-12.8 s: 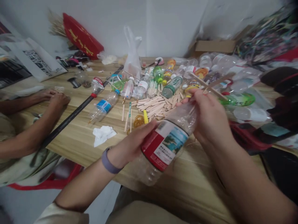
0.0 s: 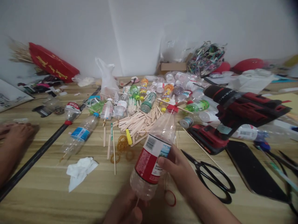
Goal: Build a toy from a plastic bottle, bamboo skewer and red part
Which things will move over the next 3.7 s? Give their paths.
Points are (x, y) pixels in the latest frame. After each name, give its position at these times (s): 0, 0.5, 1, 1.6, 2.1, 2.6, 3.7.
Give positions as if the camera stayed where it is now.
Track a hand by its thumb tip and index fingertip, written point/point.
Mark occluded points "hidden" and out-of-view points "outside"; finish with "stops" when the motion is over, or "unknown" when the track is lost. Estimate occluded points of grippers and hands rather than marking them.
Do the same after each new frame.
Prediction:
red-label plastic bottle with red cap and skewer: (155, 154) (142, 152) (137, 148) (131, 142) (141, 143) (147, 137) (151, 141)
small glue bottle with yellow label: hidden (169, 135) (173, 138) (169, 121) stops
red plastic ring on a string: (170, 198) (170, 198) (170, 198) (170, 198) (179, 180) (186, 166) (185, 138)
left hand: (139, 205)/(144, 207) (144, 175)/(150, 169) (133, 166)/(144, 167) (130, 159)/(136, 157) (143, 161)/(147, 162) (151, 151)/(151, 151) (148, 153)/(156, 157)
right hand: (156, 156)/(152, 141) (154, 171)/(150, 144) (166, 139)/(170, 140) (166, 151)/(168, 136) (180, 178)/(175, 155) (189, 169)/(190, 172) (169, 147)/(164, 150)

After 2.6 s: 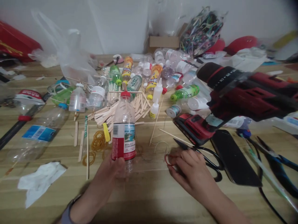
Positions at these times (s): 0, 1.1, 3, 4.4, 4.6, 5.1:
red-label plastic bottle with red cap and skewer: (124, 134) (127, 141) (125, 135) (129, 139) (130, 141) (130, 145)
red plastic ring on a string: (169, 160) (170, 130) stops
left hand: (125, 154)/(130, 149) (119, 160)/(134, 158) (124, 149)/(127, 142) (130, 152)/(134, 148) (134, 154)/(137, 150) (126, 192)/(131, 190)
right hand: (171, 164)/(172, 166) (150, 144)/(145, 148) (147, 152)/(141, 155) (136, 208)/(134, 192) (132, 197)/(131, 196) (128, 192)/(136, 192)

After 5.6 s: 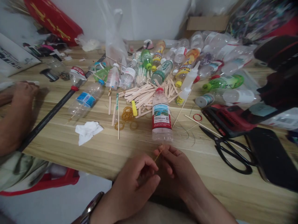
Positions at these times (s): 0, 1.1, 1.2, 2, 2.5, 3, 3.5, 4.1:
yellow rubber band: (158, 156) (154, 148) (155, 149) (159, 153) (157, 153) (159, 154) (158, 155) hidden
left hand: (154, 174)/(154, 172) (146, 148)/(148, 154) (148, 150)/(148, 159) (162, 152)/(154, 163) (164, 148)/(160, 156) (165, 153)/(158, 154) (165, 150)/(156, 153) (162, 147)/(153, 149)
right hand: (159, 144)/(159, 153) (157, 150)/(158, 151) (157, 151)/(158, 150) (159, 155)/(162, 157) (157, 155)/(155, 154) (157, 151)/(159, 158) (169, 167)/(166, 171) (174, 148)/(179, 167)

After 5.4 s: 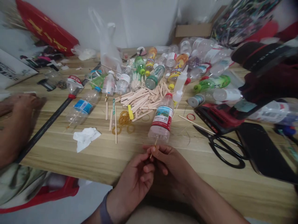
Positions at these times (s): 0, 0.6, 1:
red-label plastic bottle with red cap and skewer: (162, 119) (161, 116) (153, 119)
left hand: (148, 156)/(149, 154) (144, 153)/(142, 157) (154, 165)/(148, 174)
right hand: (149, 147)/(149, 156) (152, 147)/(153, 160) (151, 149)/(153, 164)

